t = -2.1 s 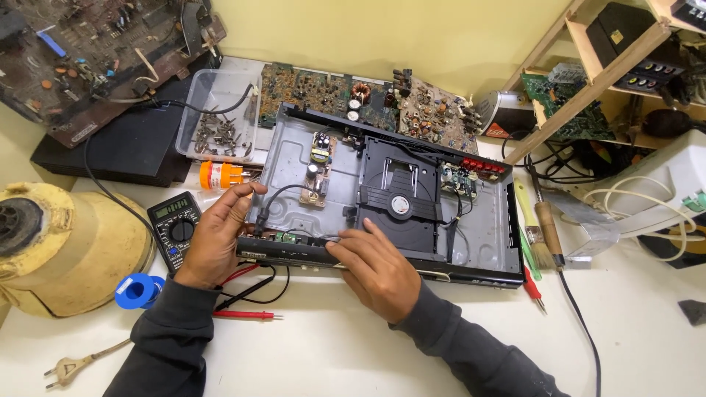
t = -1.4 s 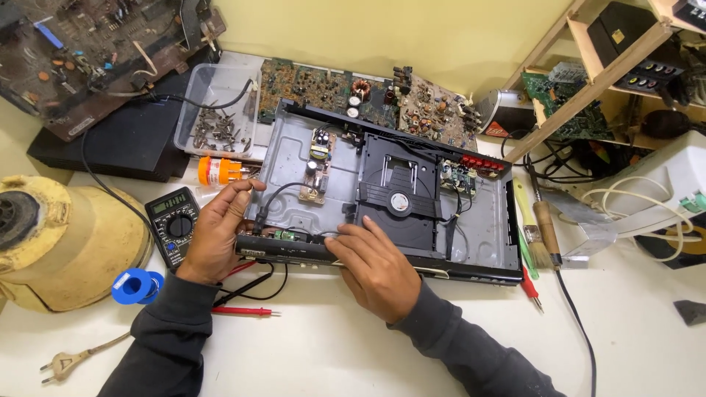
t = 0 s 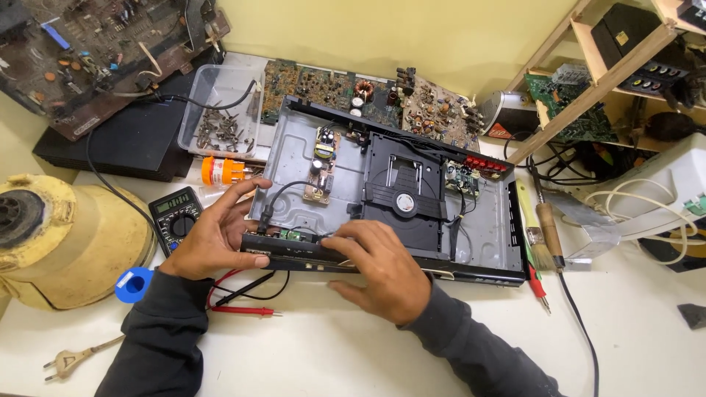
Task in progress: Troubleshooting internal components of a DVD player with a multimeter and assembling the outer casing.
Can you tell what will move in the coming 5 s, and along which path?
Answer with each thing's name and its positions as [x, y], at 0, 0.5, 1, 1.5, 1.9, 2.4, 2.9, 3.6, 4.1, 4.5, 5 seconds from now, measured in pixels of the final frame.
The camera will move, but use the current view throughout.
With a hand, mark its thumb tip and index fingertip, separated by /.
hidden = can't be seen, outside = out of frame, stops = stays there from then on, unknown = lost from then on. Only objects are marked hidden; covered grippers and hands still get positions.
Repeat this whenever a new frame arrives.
left hand: [266, 264]/[270, 177] [259, 256]/[265, 184] [254, 210]/[266, 184] [260, 214]/[267, 184] [260, 212]/[265, 183] [231, 200]/[264, 193] [253, 201]/[270, 197] [249, 211]/[252, 176] [242, 202]/[243, 171] [234, 198]/[236, 170] [228, 197]/[231, 170]
right hand: [335, 279]/[325, 242] [289, 263]/[282, 226] [290, 259]/[283, 232] [303, 270]/[319, 214] [517, 204]/[531, 202] [506, 223]/[516, 221] [522, 212]/[525, 212] [535, 206]/[530, 203] [556, 203]/[532, 205] [563, 208]/[535, 208] [562, 221]/[537, 189]

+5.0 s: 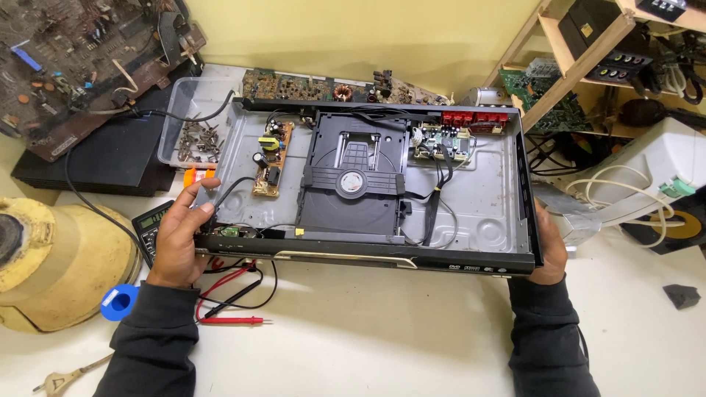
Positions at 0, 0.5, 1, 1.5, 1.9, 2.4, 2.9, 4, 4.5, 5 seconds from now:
open DVD player chassis: [362, 183] [362, 181] [360, 180] [357, 177] [356, 176] [355, 175] [359, 184] [354, 185] [370, 172] [380, 175]
left hand: [208, 207]/[211, 180] [208, 203]/[210, 176] [199, 208]/[212, 166] [195, 216]/[209, 170] [226, 229]/[218, 170] [209, 221]/[221, 178] [236, 220]/[247, 181] [183, 205]/[203, 183] [164, 205]/[219, 168] [198, 221]/[206, 168]
right hand: [539, 210]/[514, 180] [535, 226]/[517, 175] [544, 256]/[521, 173] [506, 227]/[505, 180] [497, 233]/[508, 183] [488, 223]/[503, 180] [492, 209]/[491, 189] [516, 218]/[526, 186] [528, 208]/[517, 184] [529, 219]/[525, 185]

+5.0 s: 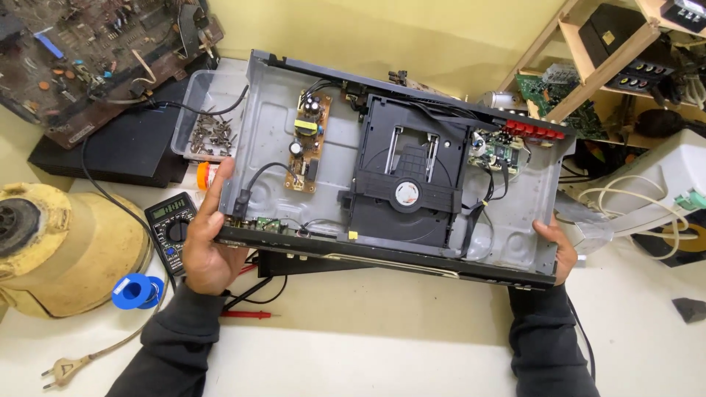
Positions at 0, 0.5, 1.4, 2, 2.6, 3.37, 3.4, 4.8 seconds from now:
left hand: [216, 214]/[224, 162] [215, 209]/[222, 164] [227, 199]/[251, 200] [192, 204]/[237, 172] [183, 221]/[220, 187] [176, 225]/[230, 186] [178, 224]/[226, 178] [186, 203]/[242, 201]
right hand: [541, 227]/[539, 192] [537, 222]/[529, 193] [578, 227]/[513, 189] [569, 257]/[520, 197] [548, 231]/[532, 192] [548, 222]/[533, 194] [547, 221]/[530, 192] [550, 225]/[520, 225]

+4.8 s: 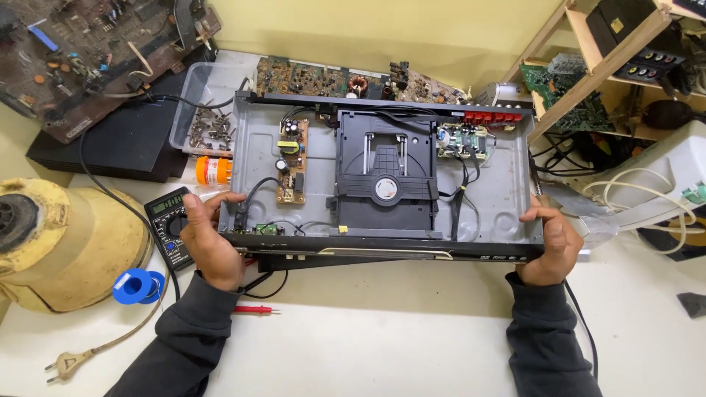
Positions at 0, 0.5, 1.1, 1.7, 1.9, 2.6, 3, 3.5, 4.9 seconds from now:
open DVD player chassis: [383, 179] [394, 176] [399, 176] [405, 186] [398, 187] [383, 201] [384, 202] [369, 184] [385, 197]
black metal DVD player cover: [325, 262] [325, 262] [325, 262] hidden hidden hidden hidden [454, 248] [391, 68]
left hand: [183, 201]/[241, 199] [224, 210]/[243, 178] [248, 220]/[248, 180] [280, 228]/[274, 191] [261, 221]/[266, 192] [249, 221]/[260, 200] [246, 226]/[258, 204] [238, 225]/[242, 211] [243, 225]/[249, 203]
right hand: [555, 222]/[524, 221] [538, 223]/[538, 224] [534, 220]/[542, 226] [542, 206]/[553, 200] [531, 208]/[543, 201] [587, 199]/[534, 194] [563, 196]/[547, 194] [509, 212]/[520, 194] [528, 113]/[532, 110]

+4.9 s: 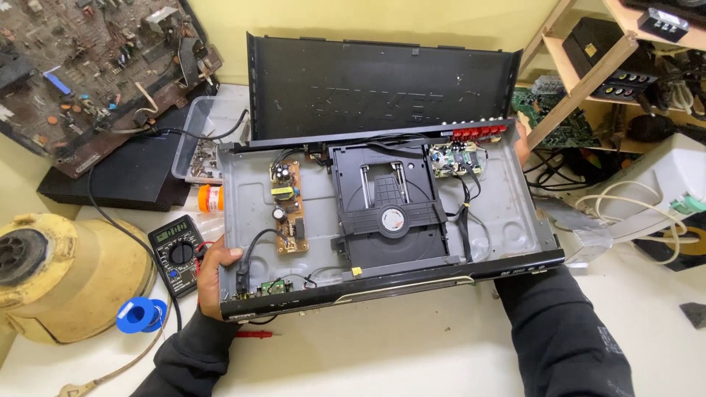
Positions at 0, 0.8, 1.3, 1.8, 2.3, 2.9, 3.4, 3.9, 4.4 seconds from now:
open DVD player chassis: [381, 215] [387, 215] [377, 211] [383, 224] [360, 237] [379, 251] [383, 250] [388, 253] [390, 255]
black metal DVD player cover: [381, 94] [370, 108] [372, 110] [369, 119] stops
left hand: [244, 247]/[250, 225] [248, 246]/[251, 227] [241, 247]/[246, 226] [243, 247]/[246, 225] [223, 233]/[239, 215] [264, 229]/[282, 237] [273, 231]/[275, 226] [279, 243]/[279, 237] [288, 243]/[276, 227]
right hand: [515, 130]/[518, 127] [507, 109]/[493, 109] [530, 125]/[505, 125] [526, 191]/[518, 192] [501, 234]/[496, 217] [509, 244]/[503, 229] [503, 240]/[499, 224] [506, 242]/[503, 227] [503, 240]/[508, 231]

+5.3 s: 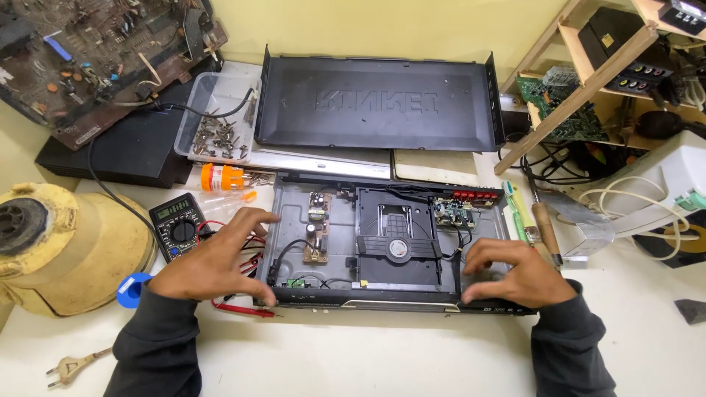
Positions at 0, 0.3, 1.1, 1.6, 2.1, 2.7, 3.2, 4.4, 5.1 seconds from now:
left hand: [278, 309]/[277, 222] [283, 324]/[289, 215] [242, 206]/[246, 193] [218, 172]/[226, 156] [204, 142]/[216, 139] [215, 135]/[222, 131] [219, 133]/[227, 129] [217, 136]/[214, 138] [209, 132]/[216, 126]
right hand: [460, 297]/[462, 276] [453, 307]/[456, 293] [489, 229]/[489, 236] [498, 223]/[498, 229] [496, 223]/[496, 230] [495, 225]/[493, 230] [492, 225]/[491, 232] stops

